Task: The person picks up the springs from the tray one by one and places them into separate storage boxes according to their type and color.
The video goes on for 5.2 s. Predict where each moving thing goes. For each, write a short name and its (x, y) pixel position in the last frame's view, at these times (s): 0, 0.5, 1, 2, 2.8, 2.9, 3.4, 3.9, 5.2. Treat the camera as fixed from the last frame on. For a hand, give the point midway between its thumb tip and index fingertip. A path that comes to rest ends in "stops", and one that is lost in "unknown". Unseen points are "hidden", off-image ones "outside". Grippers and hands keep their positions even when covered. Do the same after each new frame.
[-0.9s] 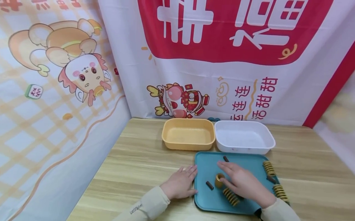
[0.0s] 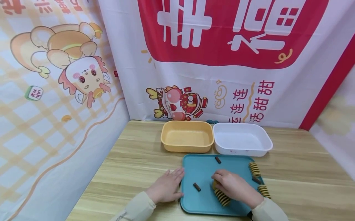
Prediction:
teal tray: (224, 184) (214, 184) (210, 184) stops
left hand: (182, 183) (174, 182) (167, 181) (161, 158) (163, 127) (164, 126) unknown
right hand: (210, 182) (215, 176) (245, 174) (241, 179) (240, 179) (240, 179) (232, 167) (205, 158) (201, 158)

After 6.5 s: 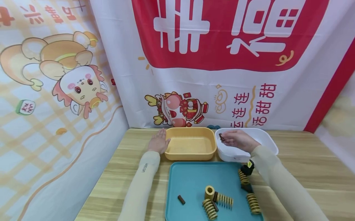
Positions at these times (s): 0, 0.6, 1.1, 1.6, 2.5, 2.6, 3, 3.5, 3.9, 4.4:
small brown spring: (222, 138) (226, 140) (222, 148) hidden hidden hidden hidden hidden hidden hidden
right hand: (218, 136) (222, 139) (219, 148) (220, 150) (239, 179) (240, 180) (242, 181) (243, 185) (241, 188) (237, 186)

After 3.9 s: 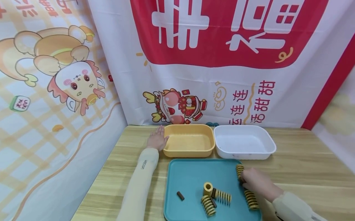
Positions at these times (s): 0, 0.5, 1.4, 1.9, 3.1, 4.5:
small brown spring: hidden hidden hidden (230, 167) (230, 138) (227, 149)
right hand: (239, 185) (236, 183) (235, 181) (228, 168) (227, 136) (225, 150)

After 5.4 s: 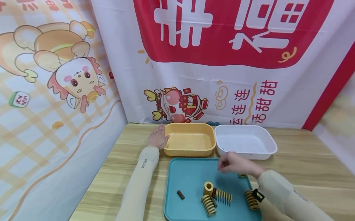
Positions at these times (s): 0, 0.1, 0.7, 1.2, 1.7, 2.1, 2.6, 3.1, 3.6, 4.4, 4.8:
small brown spring: (214, 192) (214, 192) (214, 192) hidden hidden hidden hidden (218, 186) (220, 180) (221, 178) (223, 175)
right hand: (216, 169) (215, 178) (211, 189) (209, 195) (211, 193) (210, 192) (211, 191) (215, 186) (217, 181) (216, 180) (218, 172)

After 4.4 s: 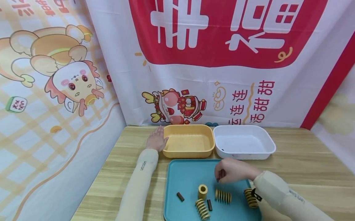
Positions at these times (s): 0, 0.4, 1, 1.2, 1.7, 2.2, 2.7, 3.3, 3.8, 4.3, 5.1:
small brown spring: (220, 179) (222, 176) (223, 168) (223, 164) (226, 157) (227, 143) (229, 139) (231, 138) (228, 149) hidden hidden
right hand: (215, 181) (216, 173) (218, 165) (218, 161) (220, 155) (223, 140) (225, 136) (228, 136) (225, 148) (225, 150) (214, 158)

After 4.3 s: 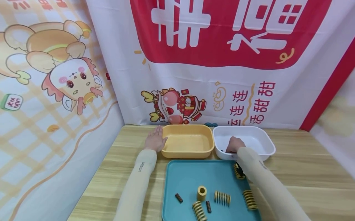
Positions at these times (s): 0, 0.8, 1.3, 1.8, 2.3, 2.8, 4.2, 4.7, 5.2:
small brown spring: (209, 207) (209, 207) (209, 207) (208, 205) (207, 203) (207, 202) (219, 172) (222, 165) (229, 156)
right hand: (224, 151) (214, 159) (206, 204) (208, 206) (206, 203) (208, 203) (216, 170) (219, 164) (226, 155)

